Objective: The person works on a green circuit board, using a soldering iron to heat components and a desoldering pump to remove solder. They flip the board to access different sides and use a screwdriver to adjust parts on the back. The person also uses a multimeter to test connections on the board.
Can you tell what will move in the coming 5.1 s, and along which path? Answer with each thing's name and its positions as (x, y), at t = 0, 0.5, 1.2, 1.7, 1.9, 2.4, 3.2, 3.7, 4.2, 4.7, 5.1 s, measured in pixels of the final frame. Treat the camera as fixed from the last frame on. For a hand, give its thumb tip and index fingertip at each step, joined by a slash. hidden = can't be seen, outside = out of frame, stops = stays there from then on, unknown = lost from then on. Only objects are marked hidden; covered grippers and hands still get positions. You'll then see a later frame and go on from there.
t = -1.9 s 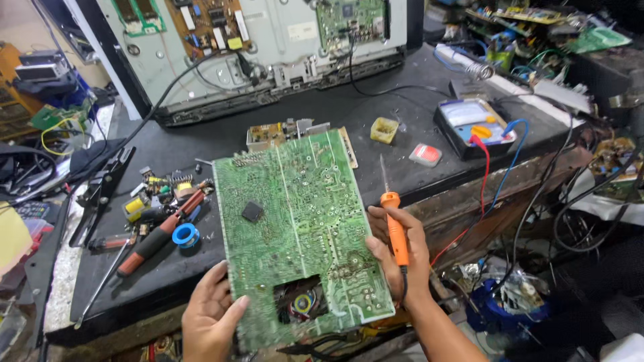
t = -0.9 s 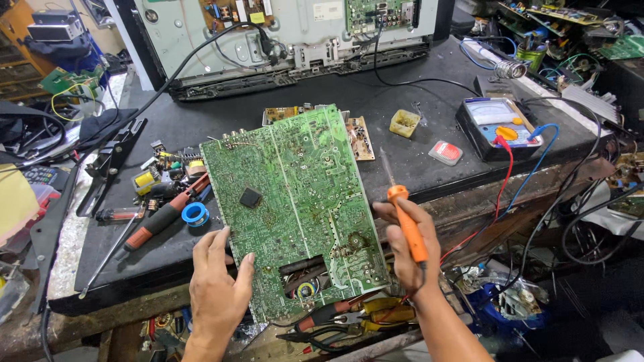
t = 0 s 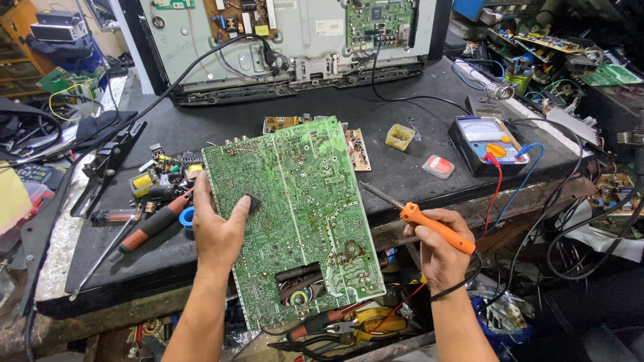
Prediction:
orange soldering iron: (422, 218) (417, 218) (419, 202) (423, 197) (421, 203) (422, 206) (421, 212) (416, 215) (414, 219) stops
left hand: (246, 200)/(203, 172) (245, 198)/(204, 171) (247, 197)/(202, 171) (247, 198)/(201, 170) (248, 198)/(202, 171) (249, 199)/(202, 172) (171, 218)/(178, 198) (200, 216)/(200, 206) (315, 200)/(312, 195) (338, 194)/(336, 193) (339, 193)/(341, 190)
right hand: (418, 229)/(427, 214) (412, 231)/(421, 213) (418, 213)/(424, 197) (422, 210)/(427, 190) (424, 212)/(427, 196) (422, 216)/(427, 200) (418, 226)/(424, 208) (416, 228)/(423, 209) (411, 232)/(421, 217) stops

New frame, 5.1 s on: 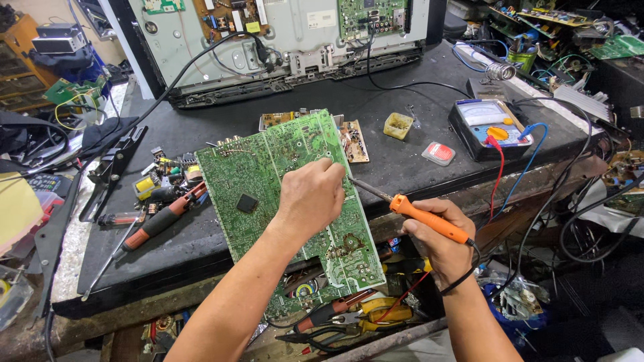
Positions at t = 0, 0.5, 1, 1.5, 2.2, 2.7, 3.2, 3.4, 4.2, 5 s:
right hand: (407, 224)/(418, 206) (407, 228)/(420, 210) (407, 227)/(421, 211) (403, 227)/(416, 209) (405, 227)/(417, 208) (408, 226)/(419, 208) (398, 233)/(405, 213) (401, 228)/(410, 210) (416, 211)/(425, 191) (415, 213)/(423, 195)

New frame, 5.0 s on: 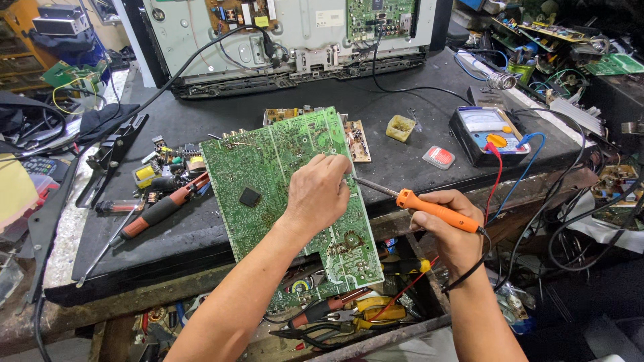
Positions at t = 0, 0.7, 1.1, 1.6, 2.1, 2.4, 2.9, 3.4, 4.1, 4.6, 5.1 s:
blue solder wire spool: hidden hidden hidden hidden hidden (224, 180) (199, 211) (192, 214) stops
red and black desoldering pump: (163, 208) (163, 208) (163, 208) (163, 208) (163, 208) (163, 208) (163, 208) (178, 192) (149, 169) (136, 166) (263, 158)
left hand: (340, 185)/(345, 175) (340, 184)/(344, 173) (341, 185)/(345, 175) (340, 184)/(346, 175) (339, 184)/(347, 177) (233, 172)/(233, 165) (213, 213)/(206, 196) (188, 197)/(181, 191) (150, 180)/(142, 168) (157, 165)/(149, 149) (266, 157)/(271, 138)

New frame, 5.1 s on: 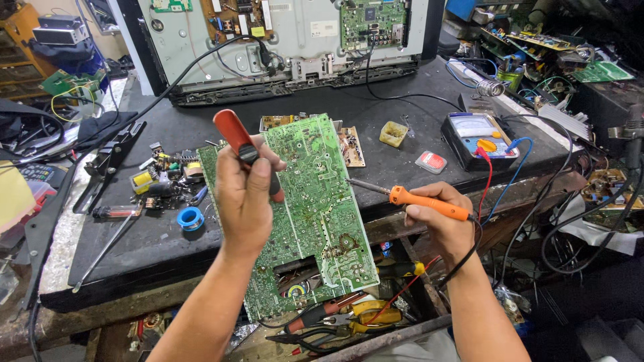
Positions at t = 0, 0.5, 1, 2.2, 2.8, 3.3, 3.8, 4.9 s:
red and black desoldering pump: (250, 156) (290, 145) (281, 135) (299, 144) (295, 143) (292, 143) (285, 143) (309, 141)
left hand: (261, 162)/(266, 144) (311, 150)/(313, 134) (317, 140)/(315, 126) (328, 155)/(324, 135) (325, 156)/(322, 137) stops

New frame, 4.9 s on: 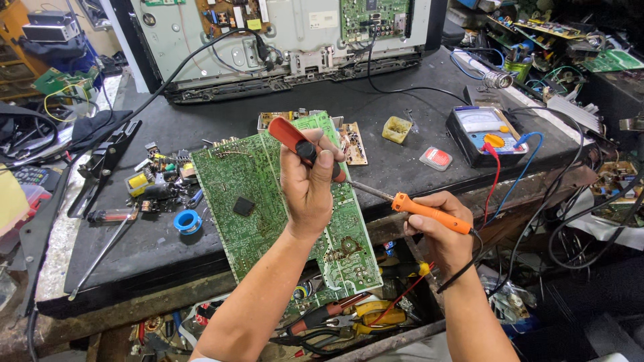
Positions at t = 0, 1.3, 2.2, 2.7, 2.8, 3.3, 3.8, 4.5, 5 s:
orange soldering iron: (413, 206) (420, 217) (414, 214) (413, 214) (414, 213) (412, 206) stops
red and black desoldering pump: (307, 151) (322, 226) (302, 163) (309, 150) (310, 150) (307, 149) (301, 147) (307, 148) (306, 149)
left hand: (326, 154)/(320, 135) (315, 200)/(337, 221) (322, 167)/(322, 154) (329, 154)/(325, 141) (328, 154)/(326, 141) (325, 153)/(324, 142) (318, 149)/(318, 138) (326, 152)/(324, 140) (324, 151)/(322, 139)

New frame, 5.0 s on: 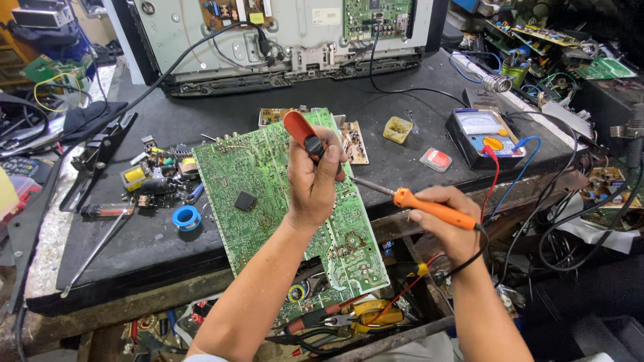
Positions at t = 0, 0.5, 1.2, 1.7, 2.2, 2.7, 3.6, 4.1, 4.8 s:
orange soldering iron: (415, 202) (412, 209) (403, 218) (398, 221) (399, 221) (392, 223) (408, 231) (430, 241) (418, 212)
red and black desoldering pump: (314, 146) (316, 146) (315, 147) (317, 148) (316, 147) (315, 145) (341, 155) (296, 185) (289, 184)
left hand: (333, 149)/(330, 137) (335, 151)/(333, 139) (334, 150)/(332, 138) (336, 153)/(333, 140) (334, 152)/(333, 138) (334, 148)/(332, 135) (354, 154)/(355, 143) (314, 194)/(326, 189) (296, 182)/(305, 167)
right hand: (416, 213)/(424, 196) (413, 221)/(421, 208) (399, 230)/(412, 215) (389, 233)/(402, 219) (391, 231)/(402, 218) (385, 236)/(395, 221) (398, 240)/(413, 229) (428, 254)/(439, 237) (418, 225)/(426, 208)

